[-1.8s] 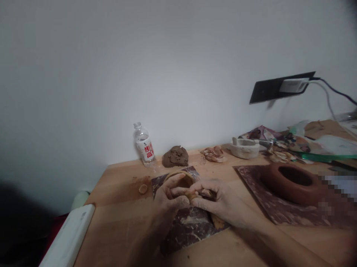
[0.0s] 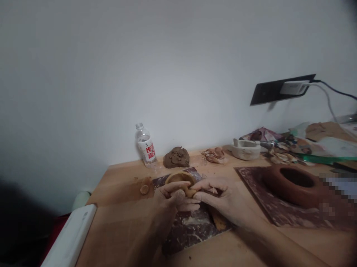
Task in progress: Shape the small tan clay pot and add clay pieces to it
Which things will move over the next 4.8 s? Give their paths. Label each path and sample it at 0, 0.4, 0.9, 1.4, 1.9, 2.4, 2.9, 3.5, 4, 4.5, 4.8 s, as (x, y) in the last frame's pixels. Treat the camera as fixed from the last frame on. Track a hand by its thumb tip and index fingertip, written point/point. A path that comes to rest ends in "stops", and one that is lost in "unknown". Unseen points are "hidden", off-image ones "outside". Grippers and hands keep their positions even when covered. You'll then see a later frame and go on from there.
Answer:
small tan clay piece: (190, 193) (189, 191) (188, 191) (190, 191) (191, 191) (181, 186) (185, 189) stops
left hand: (185, 191)/(188, 183) (184, 188)/(187, 192) (186, 188)/(186, 193) (188, 190)/(188, 194) (191, 194)/(186, 190) (186, 189)/(184, 184) (183, 190)/(180, 187) unknown
right hand: (194, 193)/(191, 194) (196, 193)/(191, 192) (197, 191)/(194, 191) (194, 195)/(191, 188) (195, 195)/(190, 188) (211, 172)/(200, 183) (201, 188)/(196, 188) (199, 190)/(200, 196) stops

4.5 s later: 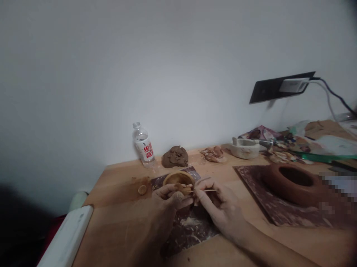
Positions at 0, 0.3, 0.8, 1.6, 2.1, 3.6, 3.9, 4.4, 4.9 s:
small tan clay piece: (184, 190) (183, 189) (183, 190) (184, 190) (184, 190) (190, 196) (190, 196) (190, 195) (182, 189)
thin wooden stick: (202, 191) (202, 190) (202, 189) (202, 192) (203, 191) (204, 190) (203, 190) (203, 190) (209, 181)
left hand: (185, 192)/(184, 189) (185, 191)/(183, 190) (184, 191)/(183, 191) (184, 192)/(184, 190) (184, 193)/(184, 190) (193, 198)/(191, 183) (193, 197)/(191, 184) (194, 199)/(192, 184) (188, 192)/(185, 178)
right hand: (198, 190)/(197, 195) (197, 189)/(198, 195) (198, 188)/(198, 195) (197, 191)/(198, 198) (198, 190)/(198, 197) (199, 189)/(199, 194) (199, 188)/(199, 193) (198, 189)/(198, 193) (205, 180)/(202, 184)

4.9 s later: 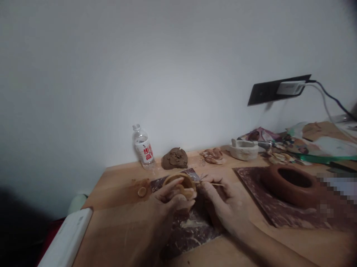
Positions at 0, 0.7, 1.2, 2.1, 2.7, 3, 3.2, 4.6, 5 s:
small tan clay piece: (182, 191) (163, 177) (165, 179) stops
left hand: (188, 194)/(185, 180) (164, 179)/(164, 175) (164, 181)/(163, 178) (166, 181)/(166, 179) (165, 181)/(167, 180) (166, 182)/(166, 178) (165, 181)/(166, 179) (169, 182)/(168, 175) (169, 183)/(170, 176)
right hand: (205, 182)/(202, 186) (192, 157)/(189, 159) (179, 157)/(179, 153) (179, 156)/(179, 151) stops

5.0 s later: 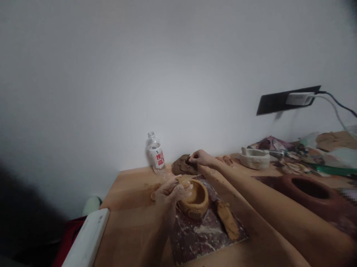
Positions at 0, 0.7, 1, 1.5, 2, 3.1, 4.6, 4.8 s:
small tan clay piece: (183, 182) (183, 182) (183, 183) (185, 185) (186, 185) (186, 185) (187, 186) (190, 187)
left hand: (186, 185)/(185, 179) (187, 184)/(185, 180) (186, 185)/(184, 179) (186, 186)/(185, 181) (188, 186)/(186, 183) (188, 186)/(186, 182) (190, 188)/(188, 183) (193, 190)/(191, 184)
right hand: (188, 160)/(188, 159) (188, 160)/(188, 158) (188, 159)/(188, 158) (188, 158)/(189, 158) (188, 159)/(191, 161) (188, 157)/(190, 159) (207, 181)/(211, 187) (207, 186)/(208, 189)

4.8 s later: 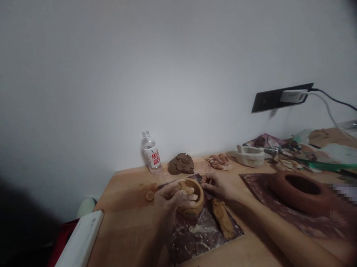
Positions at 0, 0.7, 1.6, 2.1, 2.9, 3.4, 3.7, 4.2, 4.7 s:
small tan clay piece: (185, 188) (188, 191) (190, 192) stops
thin wooden stick: hidden (212, 168) (200, 189) (199, 190) (201, 190) stops
left hand: (188, 191)/(186, 184) (194, 195)/(190, 184) (194, 195)/(189, 184) (192, 194)/(189, 184) (194, 195)/(190, 184) stops
right hand: (202, 185)/(204, 188) (214, 162)/(202, 170) (203, 189)/(203, 200) (202, 191)/(201, 200) (204, 188)/(206, 202) stops

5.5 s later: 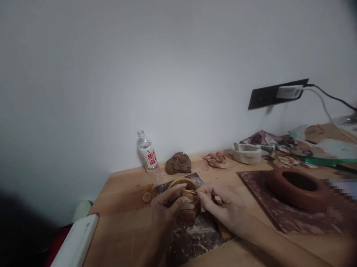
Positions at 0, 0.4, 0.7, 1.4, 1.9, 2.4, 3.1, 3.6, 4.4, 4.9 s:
small tan clay piece: (187, 195) (188, 195) (187, 195) (184, 191) (179, 188) (181, 189) (185, 193) (187, 197) stops
thin wooden stick: (198, 193) (198, 193) (198, 193) (204, 166) hidden hidden hidden hidden hidden hidden
left hand: (191, 197)/(187, 186) (190, 197)/(186, 186) (189, 197)/(186, 186) (188, 193)/(183, 184) (185, 192)/(180, 182) (184, 192)/(180, 181) (189, 195)/(185, 185) (193, 199)/(192, 188) (192, 199)/(190, 186) (193, 200)/(193, 189)
right hand: (201, 191)/(201, 203) (200, 191)/(204, 207) (201, 192)/(202, 204) (207, 167)/(202, 169) (204, 174)/(211, 180) (205, 175)/(208, 182) (198, 180)/(203, 185) (184, 187)/(186, 194) (188, 184)/(188, 188) (184, 188)/(186, 192)

